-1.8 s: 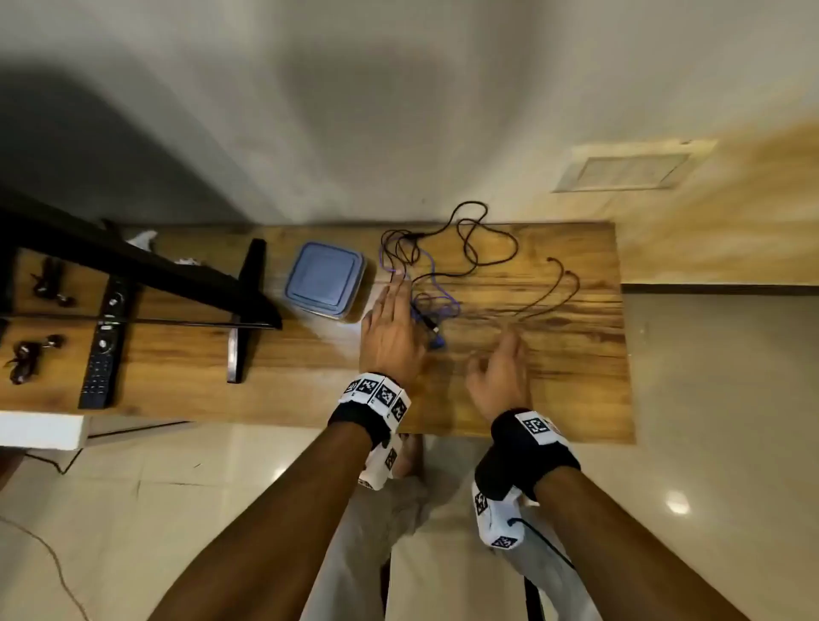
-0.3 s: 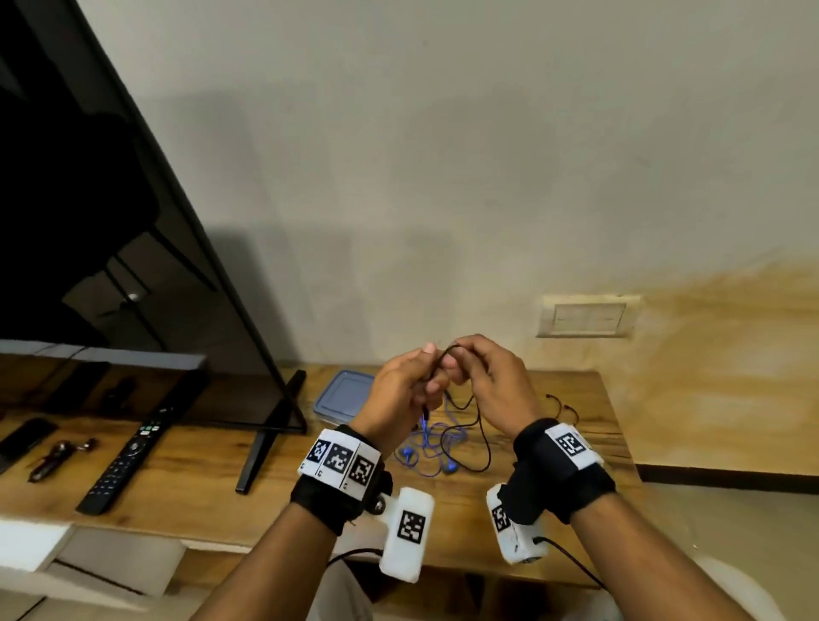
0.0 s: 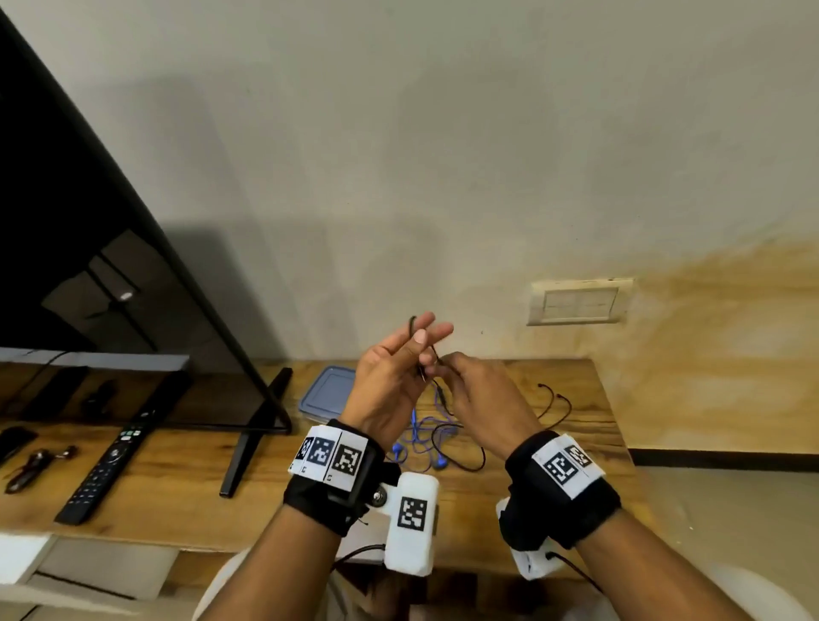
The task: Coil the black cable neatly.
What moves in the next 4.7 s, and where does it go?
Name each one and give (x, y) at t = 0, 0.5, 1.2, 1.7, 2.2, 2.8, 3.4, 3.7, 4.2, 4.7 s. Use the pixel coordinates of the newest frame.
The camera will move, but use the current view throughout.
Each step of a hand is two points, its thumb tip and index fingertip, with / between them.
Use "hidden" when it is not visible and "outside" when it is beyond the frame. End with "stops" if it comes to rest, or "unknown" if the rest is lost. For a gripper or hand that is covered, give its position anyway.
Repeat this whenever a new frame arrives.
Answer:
black earphone cable: (433, 378) (460, 358) (413, 380) (441, 355) (430, 352) (411, 341) (424, 354) (441, 367) (395, 343) (426, 349)
left hand: (424, 333)/(435, 319) (443, 346)/(468, 351) (407, 348)/(416, 326) (429, 361)/(446, 351) (421, 360)/(438, 346) (411, 352)/(419, 335) (418, 364)/(431, 345) (430, 368)/(450, 360) (397, 357)/(406, 340) (418, 355)/(434, 338)
right hand: (439, 367)/(431, 371) (460, 341)/(459, 338) (420, 408)/(427, 423) (447, 334)/(447, 334) (438, 329)/(440, 327) (425, 363)/(414, 363) (425, 389)/(422, 398) (445, 342)/(449, 341) (401, 411)/(402, 424) (433, 344)/(424, 344)

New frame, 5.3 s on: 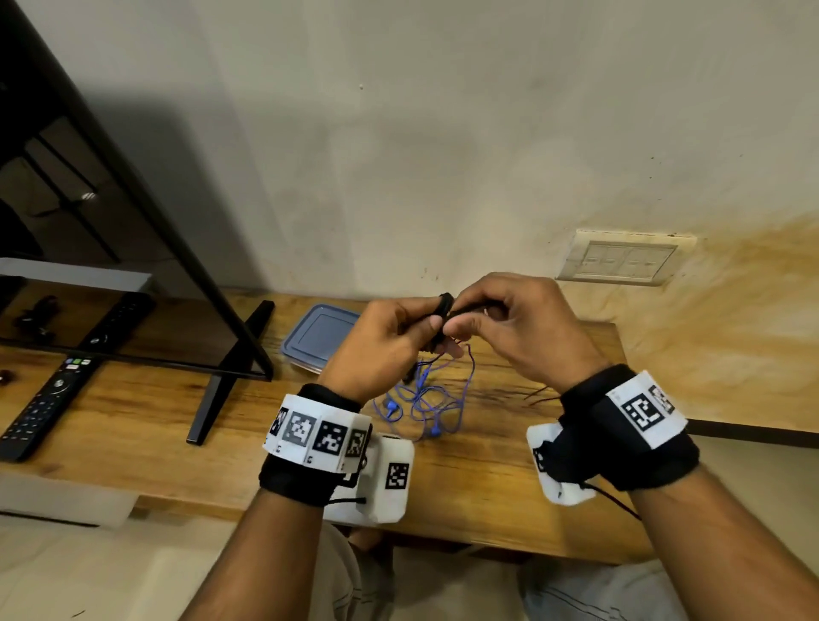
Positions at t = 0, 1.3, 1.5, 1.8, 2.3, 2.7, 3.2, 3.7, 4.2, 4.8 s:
black earphone cable: (443, 309) (426, 310) (435, 313) (421, 295) (411, 302) (435, 326) (426, 318) (425, 331) (430, 350) (425, 360)
left hand: (438, 317)/(462, 313) (419, 313)/(447, 303) (427, 317)/(458, 297) (412, 304)/(433, 272) (403, 316)/(422, 310) (426, 323)/(449, 328) (422, 312)/(449, 309) (422, 329)/(456, 318) (424, 344)/(457, 338) (419, 353)/(438, 357)
right hand: (449, 319)/(456, 311) (439, 292)/(441, 291) (452, 269)/(456, 268) (432, 296)/(419, 296) (413, 354)/(402, 356) (425, 346)/(426, 322) (428, 325)/(428, 305) (453, 303)/(449, 285) (449, 337)/(437, 315) (436, 348)/(425, 328)

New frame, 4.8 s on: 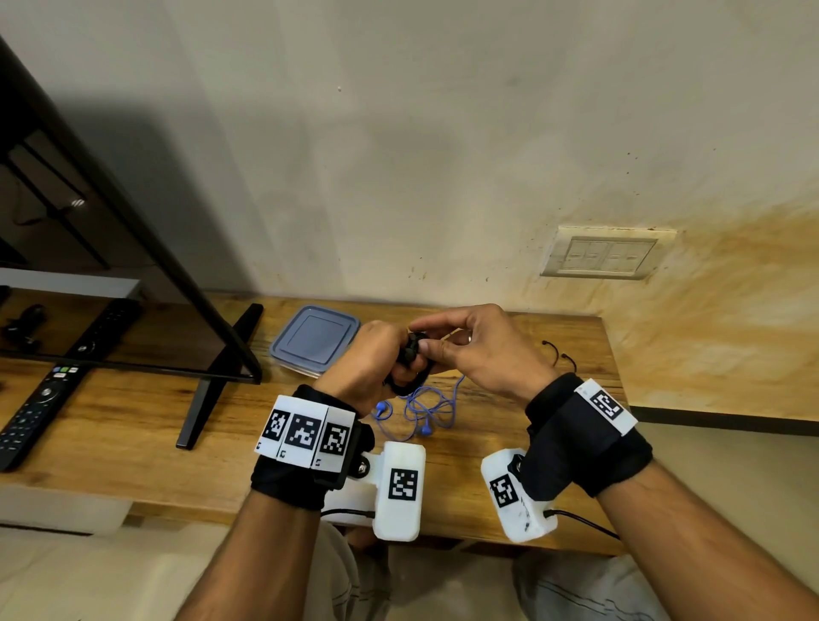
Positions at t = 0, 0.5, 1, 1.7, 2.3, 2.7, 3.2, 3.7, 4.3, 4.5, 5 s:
black earphone cable: (409, 359) (411, 362) (415, 373) (431, 370) (439, 335) (448, 332) (447, 321) (472, 313) (489, 315) stops
black zip tie: (571, 361) (571, 361) (571, 361) (571, 361) (571, 361) (571, 361) (571, 361) (571, 361) (579, 360) (582, 357) (514, 368)
left hand: (404, 352)/(422, 355) (402, 353)/(416, 354) (402, 357)/(428, 361) (425, 349)/(433, 340) (433, 315)/(431, 317) (449, 312)/(431, 317) (456, 330)/(444, 325) (468, 327)/(462, 323) (480, 326)/(479, 316) stops
right hand: (420, 347)/(409, 327) (420, 357)/(416, 334) (418, 348)/(411, 336) (435, 356)/(428, 337) (450, 319)/(446, 299) (450, 312)/(446, 292) (463, 312)/(461, 291) (536, 318)/(533, 321) (570, 366)/(578, 379) (567, 362)/(578, 379) (480, 326)/(474, 309)

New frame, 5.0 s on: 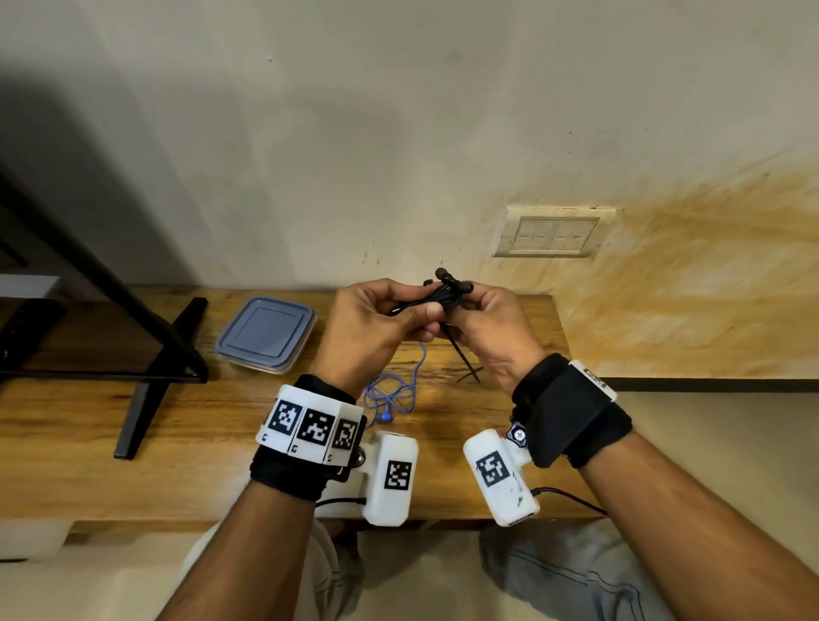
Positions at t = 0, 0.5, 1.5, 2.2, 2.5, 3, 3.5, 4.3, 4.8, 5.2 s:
black earphone cable: (439, 293) (435, 292) (412, 284) (416, 281) (417, 282) (417, 283) (416, 284) (416, 283) (418, 284) (419, 315)
black zip tie: (458, 350) (473, 351) (423, 352) (419, 300) stops
left hand: (433, 313)/(429, 298) (427, 308)/(416, 299) (404, 291)/(400, 298) (409, 287)/(407, 288) (409, 286)/(409, 289) (408, 287)/(409, 290) (406, 286)/(407, 289) (405, 286)/(407, 289) (408, 291)/(410, 292) (423, 303)/(435, 305)
right hand: (432, 309)/(426, 292) (434, 306)/(422, 288) (417, 329)/(402, 322) (421, 308)/(421, 300) (417, 310)/(418, 302) (424, 306)/(421, 302) (422, 307)/(421, 303) (420, 305)/(420, 299) (422, 305)/(422, 298) (431, 301)/(433, 293)

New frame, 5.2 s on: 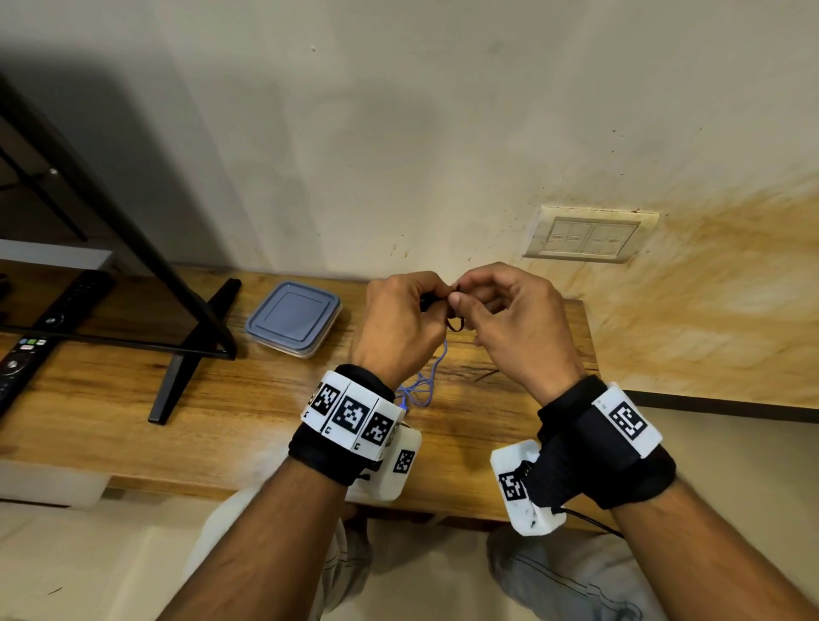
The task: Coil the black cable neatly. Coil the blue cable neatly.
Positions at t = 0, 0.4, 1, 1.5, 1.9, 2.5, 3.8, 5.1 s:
black earphone cable: (442, 310) (453, 318) (442, 307) (440, 309) (449, 313) (429, 315) (453, 327) hidden
blue earphone cable: (420, 383) (420, 383) (420, 383) (420, 383) (420, 383) (420, 383) (403, 371) (381, 351)
black zip tie: (445, 297) (450, 297) (459, 297) (468, 292) (473, 290) (461, 293) (473, 302) (482, 290)
left hand: (446, 298)/(458, 301) (450, 304)/(460, 305) (442, 302)/(451, 297) (441, 307)/(450, 297) (458, 317)/(456, 313) (435, 323)/(426, 289) (391, 345)/(386, 344) (392, 279)/(400, 250)
right hand: (455, 297)/(457, 289) (471, 306)/(466, 304) (493, 286)/(486, 273) (492, 272)/(490, 271) (494, 267)/(494, 266) (482, 265)/(480, 268) (472, 293)/(485, 300) (404, 295)/(391, 296)

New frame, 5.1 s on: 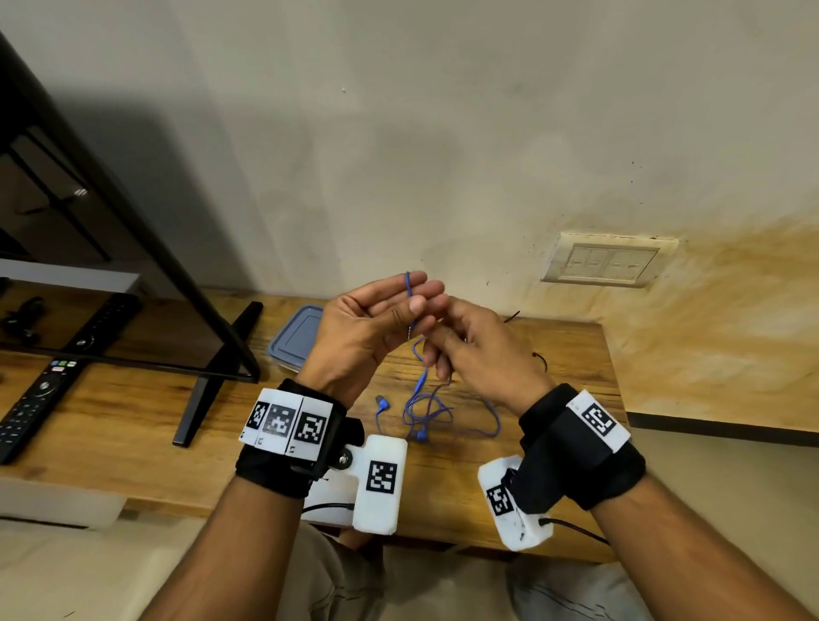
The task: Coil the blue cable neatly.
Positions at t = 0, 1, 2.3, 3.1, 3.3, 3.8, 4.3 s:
blue earphone cable: (426, 391) (434, 370) (445, 330) (411, 330) (406, 332) (441, 337) (389, 326)
left hand: (419, 309)/(427, 280) (443, 338)/(459, 318) (430, 327)/(460, 321) (414, 322)/(424, 291) (405, 330)/(426, 312) (428, 350)/(457, 332) (385, 314)/(404, 294)
right hand: (429, 323)/(417, 324) (459, 297)/(458, 286) (463, 311)/(461, 311) (411, 364)/(404, 384) (411, 366)/(416, 383) (460, 297)/(453, 299) (394, 384)/(391, 401)

